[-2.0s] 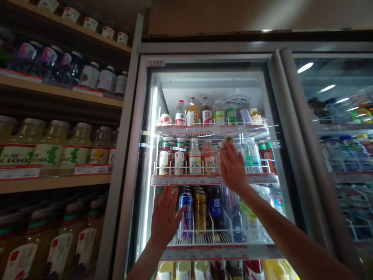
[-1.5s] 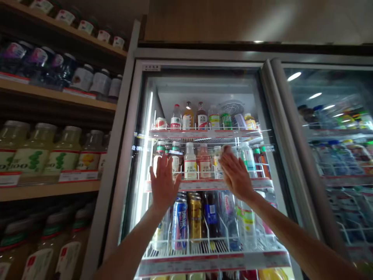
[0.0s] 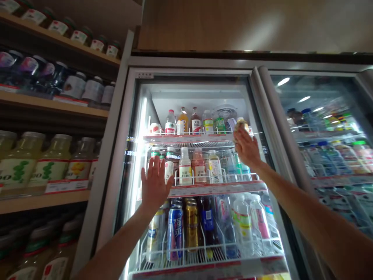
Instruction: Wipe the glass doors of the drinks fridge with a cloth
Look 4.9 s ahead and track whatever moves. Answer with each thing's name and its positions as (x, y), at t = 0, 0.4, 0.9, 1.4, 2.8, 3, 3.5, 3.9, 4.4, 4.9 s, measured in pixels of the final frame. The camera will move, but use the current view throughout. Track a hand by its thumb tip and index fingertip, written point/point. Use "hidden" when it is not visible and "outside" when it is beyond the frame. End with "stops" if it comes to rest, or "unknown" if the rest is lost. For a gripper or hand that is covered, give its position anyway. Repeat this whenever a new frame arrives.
small beige cleaning cloth: (240, 128) (210, 133) (258, 135) (270, 152) (246, 177) (184, 171) (183, 172) (189, 171) (197, 171) (204, 170)
left hand: (171, 174)/(164, 158) (165, 170)/(163, 158) (186, 161)/(180, 147) (185, 162)/(179, 149) (250, 188)/(248, 173) (202, 178)/(196, 165) (199, 180)/(195, 168) (226, 188)/(226, 174) (223, 186)/(221, 171) (216, 181)/(212, 167)
right hand: (232, 143)/(227, 133) (215, 145)/(208, 133) (246, 149)/(245, 138) (262, 164)/(267, 148) (262, 183)/(264, 167) (261, 183)/(263, 166) (247, 179)/(248, 163) (247, 179)/(249, 164) stops

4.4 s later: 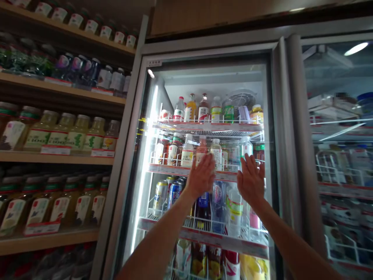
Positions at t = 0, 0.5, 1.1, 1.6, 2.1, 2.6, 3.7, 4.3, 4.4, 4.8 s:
small beige cleaning cloth: (190, 156) (197, 156) (200, 149) (185, 146) (197, 146) (210, 146) (210, 146) (259, 204) (241, 169) (227, 170)
left hand: (212, 173)/(213, 160) (206, 167)/(205, 155) (209, 158)/(205, 145) (196, 155)/(192, 142) (219, 157)/(217, 143) (211, 152)/(211, 139) (214, 153)/(214, 139) (254, 208)/(266, 198) (247, 187)/(253, 175) (239, 199)/(246, 186)
right hand: (239, 171)/(242, 156) (239, 174)/(242, 159) (238, 173)/(244, 158) (238, 173)/(243, 158) (243, 172)/(248, 157) (231, 157)/(235, 142) (232, 157)/(235, 142) (275, 180)/(279, 162) unknown

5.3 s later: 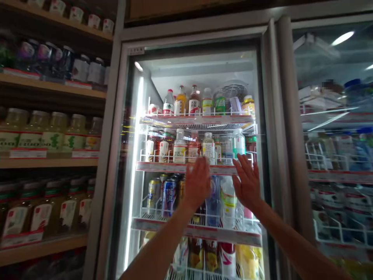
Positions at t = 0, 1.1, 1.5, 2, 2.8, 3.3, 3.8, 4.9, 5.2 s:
small beige cleaning cloth: (202, 166) (169, 179) (180, 153) (212, 196) (208, 166) (216, 165) (226, 171) (227, 186) (200, 183)
left hand: (213, 187)/(215, 172) (175, 190)/(165, 171) (161, 199)/(152, 183) (171, 200)/(163, 186) (168, 206)/(163, 191) (168, 217)/(166, 199) (177, 219)/(175, 201) (169, 208)/(166, 191) (167, 207)/(165, 191)

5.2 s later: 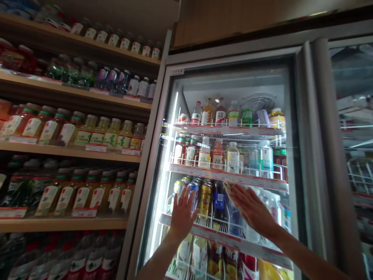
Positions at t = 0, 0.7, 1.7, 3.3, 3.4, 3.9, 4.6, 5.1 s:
small beige cleaning cloth: (229, 189) (213, 165) hidden (191, 132) (185, 127) (184, 133) (194, 130) (192, 127)
left hand: (195, 207)/(195, 192) (189, 184)/(185, 171) (191, 161)/(187, 148) (198, 135)/(192, 124) (198, 135)/(196, 124) (193, 137)/(188, 128) (198, 137)/(197, 128) (194, 133)/(194, 124)
right hand: (245, 196)/(236, 184) (226, 172)/(218, 161) unknown

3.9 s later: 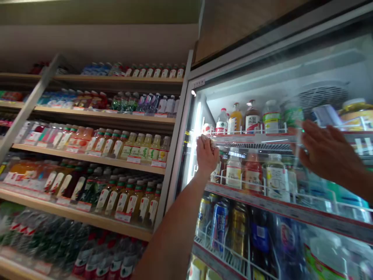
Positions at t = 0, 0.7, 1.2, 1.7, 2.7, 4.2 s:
small beige cleaning cloth: (206, 143) (217, 139) (215, 136) (220, 138) (254, 127) (228, 127)
left hand: (216, 147)/(210, 137) (222, 146)/(221, 136) (217, 143)/(217, 132) (218, 145)/(219, 135) (257, 142)/(255, 126) (237, 141)/(237, 130)
right hand: (292, 145)/(288, 128) (294, 145)/(292, 130) (296, 145)/(294, 130) (299, 144)/(295, 128) (370, 136)/outside (292, 147)/(293, 133)

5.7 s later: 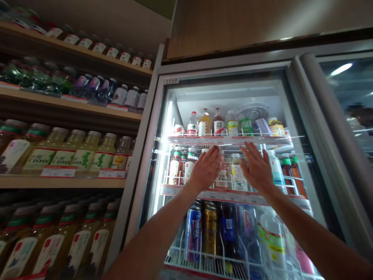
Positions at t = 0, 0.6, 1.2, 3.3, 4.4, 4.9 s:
small beige cleaning cloth: (215, 153) (172, 142) (207, 157) (190, 170) (227, 200) (203, 191)
left hand: (210, 160)/(212, 148) (193, 153)/(191, 142) (202, 167)/(204, 155) (191, 182)/(195, 169) (228, 218)/(230, 199) (212, 206)/(214, 190)
right hand: (241, 158)/(238, 147) (241, 159)/(239, 148) (241, 159)/(239, 147) (298, 167)/(277, 144) (276, 205)/(279, 186) (244, 213)/(243, 194)

